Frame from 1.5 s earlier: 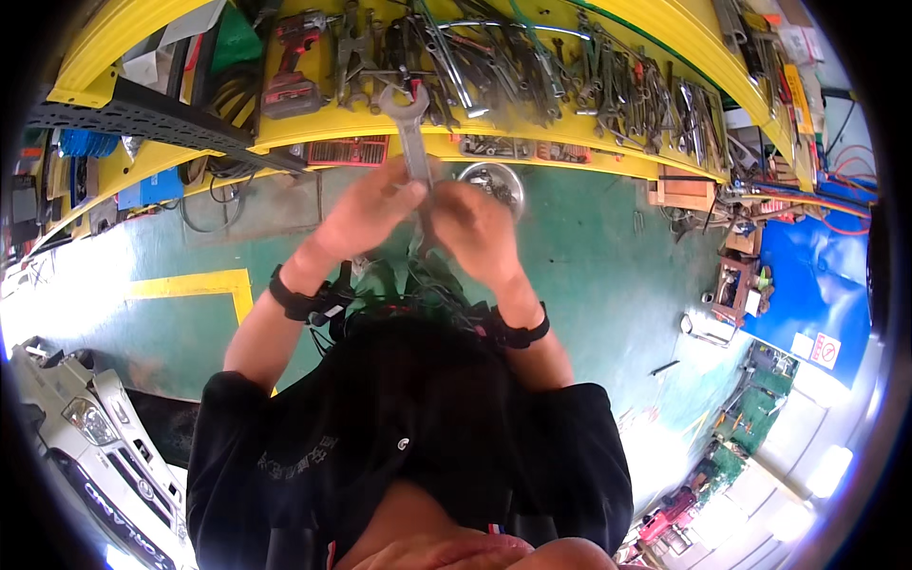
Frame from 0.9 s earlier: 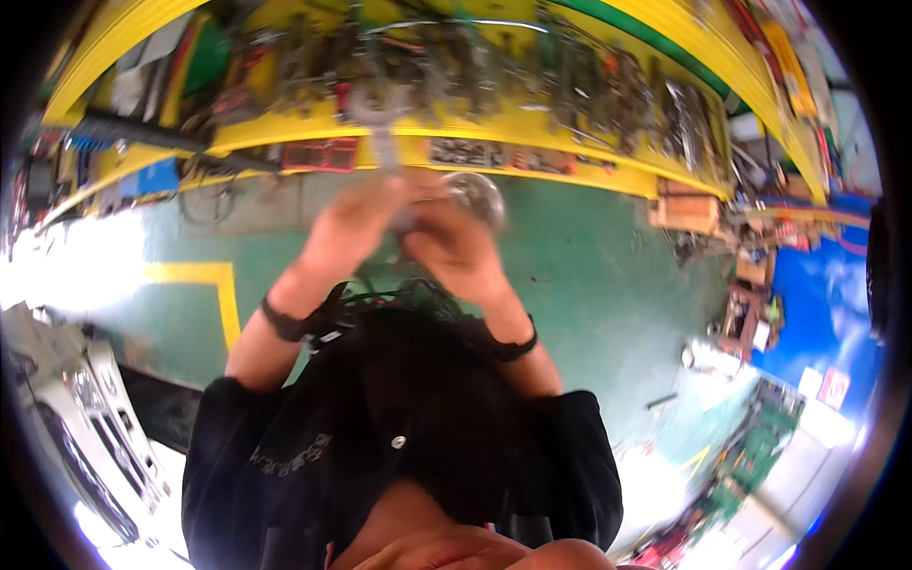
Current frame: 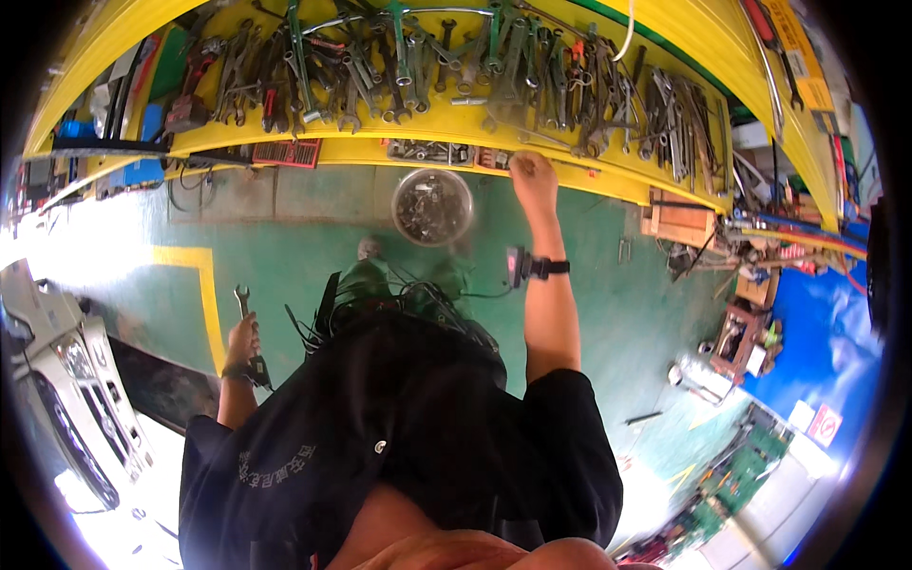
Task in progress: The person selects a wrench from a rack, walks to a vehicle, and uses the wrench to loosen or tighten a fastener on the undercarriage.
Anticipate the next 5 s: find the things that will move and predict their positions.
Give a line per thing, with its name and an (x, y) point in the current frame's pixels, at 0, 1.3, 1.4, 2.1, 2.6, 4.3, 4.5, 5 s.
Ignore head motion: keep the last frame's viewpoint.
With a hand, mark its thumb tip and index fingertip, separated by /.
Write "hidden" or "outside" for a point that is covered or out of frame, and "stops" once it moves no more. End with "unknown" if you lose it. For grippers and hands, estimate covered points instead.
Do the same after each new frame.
silver open-end wrench: (249, 331) (347, 417) (350, 415) (370, 426) (324, 413) (304, 360) (329, 387) (337, 381)
left hand: (254, 314)/(252, 327) (350, 401)/(354, 412) (352, 400)/(356, 414) (368, 411)/(372, 417) (325, 402)/(326, 414) (305, 345)/(308, 359) (339, 368)/(340, 382) (342, 363)/(341, 377)
right hand: (514, 159)/(520, 157) (485, 100)/(513, 74) (486, 99)/(516, 76) (485, 91)/(506, 92) (508, 98)/(521, 104) (588, 196)/(583, 200) (598, 199)/(592, 201) (594, 189)/(590, 190)

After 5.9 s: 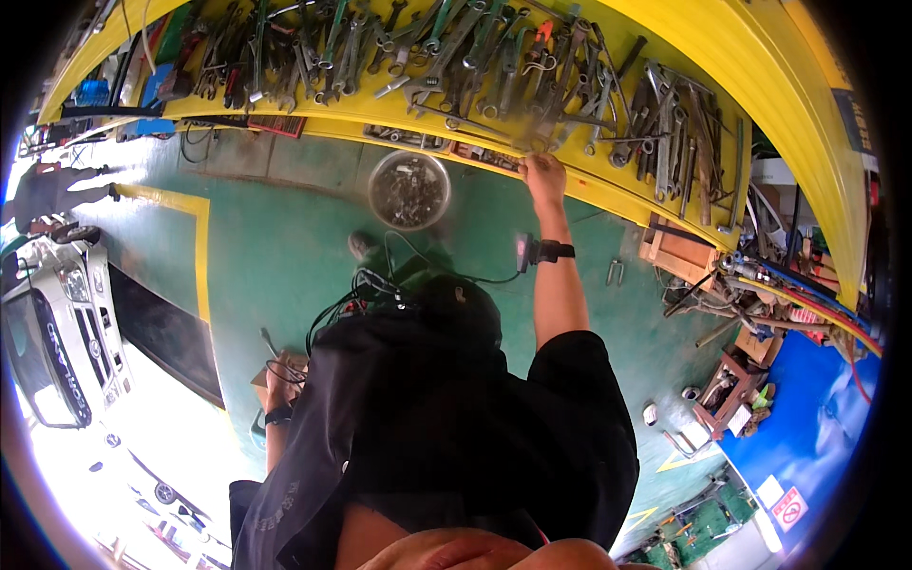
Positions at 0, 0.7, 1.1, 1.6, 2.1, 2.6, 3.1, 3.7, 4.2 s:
silver open-end wrench: (279, 366) (289, 389) (292, 391) (318, 412) (327, 407) (284, 371) (329, 406) (240, 366) (247, 359)
large adjustable wrench: hidden hidden hidden hidden (394, 58) (290, 182) (237, 199) (177, 168) (148, 178)
left hand: (282, 348)/(288, 358) (290, 370)/(297, 378) (292, 375)/(298, 383) (314, 395)/(323, 405) (324, 396)/(332, 402) (279, 361)/(287, 367) (326, 399)/(330, 403) (232, 359)/(240, 359) (244, 354)/(246, 353)
right hand: (531, 153)/(528, 155) (476, 133)/(476, 138) (440, 96)/(442, 82) (444, 83)/(433, 71) (369, 64)/(378, 32) (251, 161)/(262, 138) (219, 197)/(228, 193) (171, 184)/(171, 183) (145, 190)/(147, 188)

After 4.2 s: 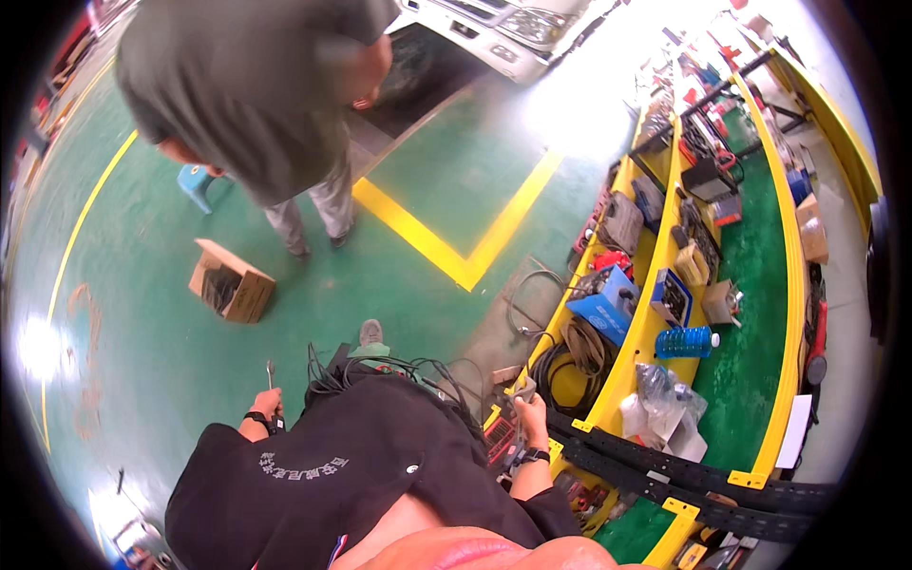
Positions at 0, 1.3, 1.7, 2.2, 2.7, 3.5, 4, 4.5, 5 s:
silver open-end wrench: (272, 395) (383, 228) (393, 219) (446, 147) (489, 160) (533, 106) (559, 90) (581, 81) (591, 49)
large adjustable wrench: (522, 420) (591, 276) (615, 250) (616, 231) (635, 192) (664, 133) (665, 96) (663, 71) (667, 58)
left hand: (279, 389)/(279, 398) (394, 216)/(392, 229) (398, 213)/(399, 219) (453, 141)/(452, 146) (490, 155)/(494, 160) (536, 107)/(537, 107) (561, 92)/(561, 93) (582, 83)/(584, 82) (593, 51)/(592, 51)
right hand: (517, 396)/(517, 395) (578, 261)/(578, 259) (603, 243)/(604, 245) (607, 226)/(609, 224) (627, 181)/(626, 183) (658, 123)/(659, 123) (660, 88)/(660, 87) (657, 64)/(657, 61) (662, 53)/(662, 53)

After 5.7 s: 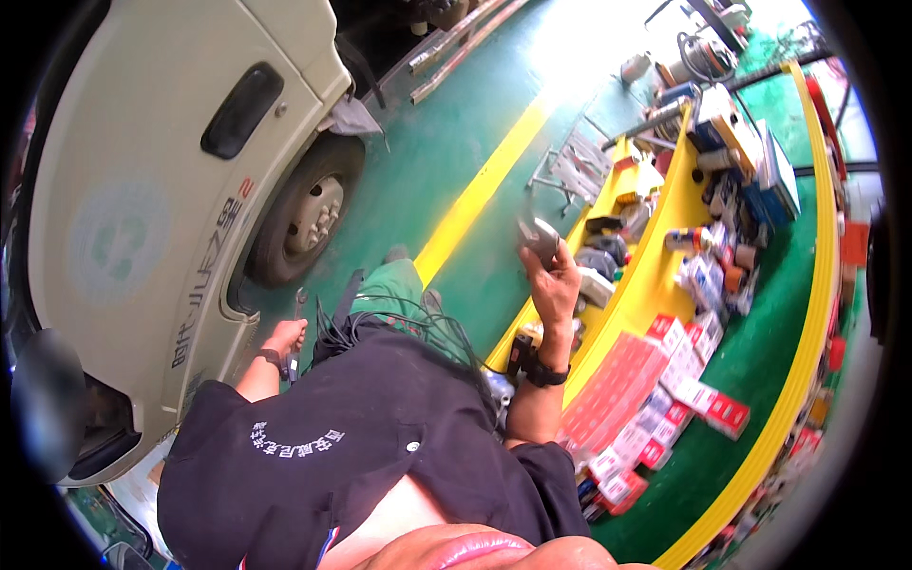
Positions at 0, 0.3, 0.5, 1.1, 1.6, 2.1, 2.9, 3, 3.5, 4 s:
silver open-end wrench: (295, 329) (329, 253) (345, 200) (414, 154) (450, 124) (417, 184) (441, 234) (452, 245) (453, 227) (454, 210)
large adjustable wrench: (546, 271) (596, 179) (623, 133) (605, 49) (566, 44) (508, 71) (532, 38) (539, 33) (577, 48) (611, 69)
left hand: (306, 321)/(302, 332) (340, 249)/(336, 256) (356, 195)/(352, 207) (423, 143)/(418, 161) (456, 113)/(453, 127) (416, 172)/(419, 188) (439, 219)/(442, 231) (449, 229)/(455, 240) (477, 251)/(487, 255) (459, 198)/(460, 218)
right hand: (525, 251)/(537, 230) (577, 159)/(587, 147) (603, 111)/(609, 106) (587, 44)/(584, 36) (550, 47)/(541, 39) (497, 77)/(486, 71) (518, 46)/(517, 44) (526, 41)/(525, 38) (561, 52)/(548, 45) (598, 71)/(599, 70)

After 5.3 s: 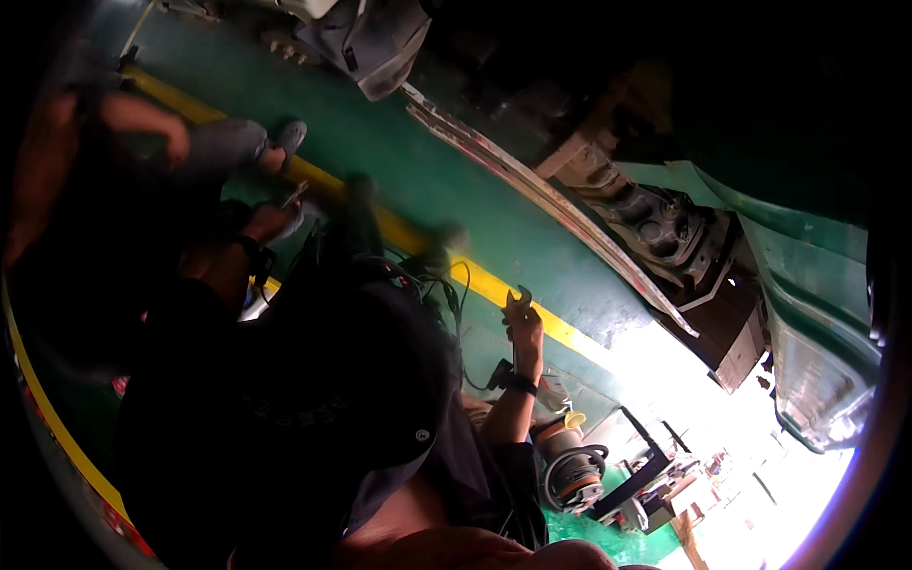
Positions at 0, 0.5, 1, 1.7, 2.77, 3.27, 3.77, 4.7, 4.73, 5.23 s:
silver open-end wrench: (279, 214) (344, 260) (437, 251) (442, 199) (451, 163) (433, 176) (440, 176) stops
large adjustable wrench: (517, 325) (547, 306) (513, 266) (462, 189) (444, 162) stops
left hand: (297, 211)/(297, 215) (364, 252)/(354, 258) (447, 250)/(444, 260) (446, 192)/(447, 196) (454, 170)/(455, 170) (440, 174)/(441, 178) (446, 175)/(447, 180) stops
right hand: (513, 301)/(511, 309) (534, 290)/(536, 292) (512, 271)/(512, 262) (461, 195)/(459, 189) (448, 181)/(453, 178) stops

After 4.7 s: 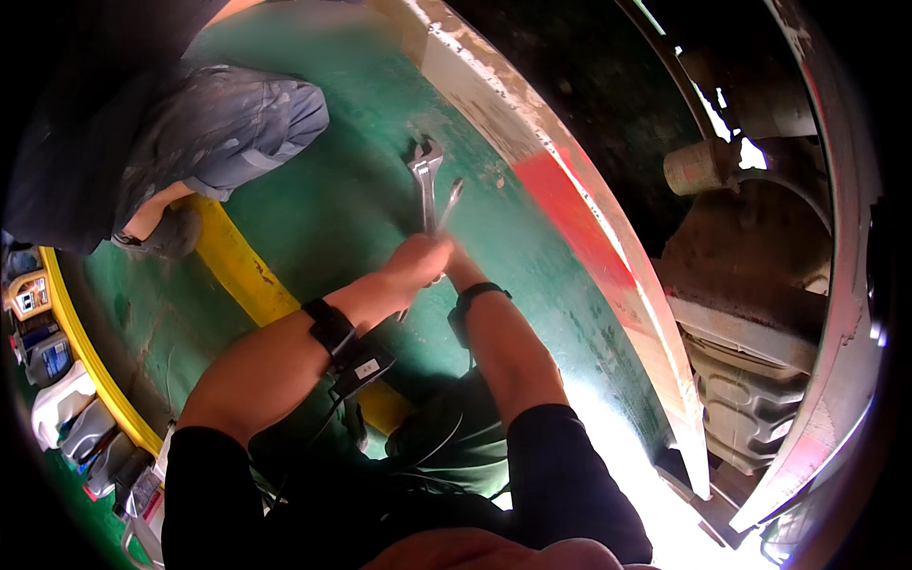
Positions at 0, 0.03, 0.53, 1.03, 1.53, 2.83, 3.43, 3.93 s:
silver open-end wrench: (433, 245) (433, 244) (433, 237) (431, 232) (442, 218) (419, 220) (444, 202) (449, 198)
left hand: (445, 251)/(444, 263) (445, 249)/(443, 260) (446, 241)/(444, 256) (445, 236)/(442, 255) (453, 234)/(450, 240) (432, 210)/(438, 225) (446, 202)/(454, 213) (449, 198)/(458, 216)
right hand: (417, 259)/(421, 250) (417, 259)/(421, 250) (421, 260)/(426, 249) (419, 269)/(423, 247) (425, 261)/(427, 239) (411, 247)/(415, 242) (439, 254)/(442, 248) (445, 256)/(447, 251)

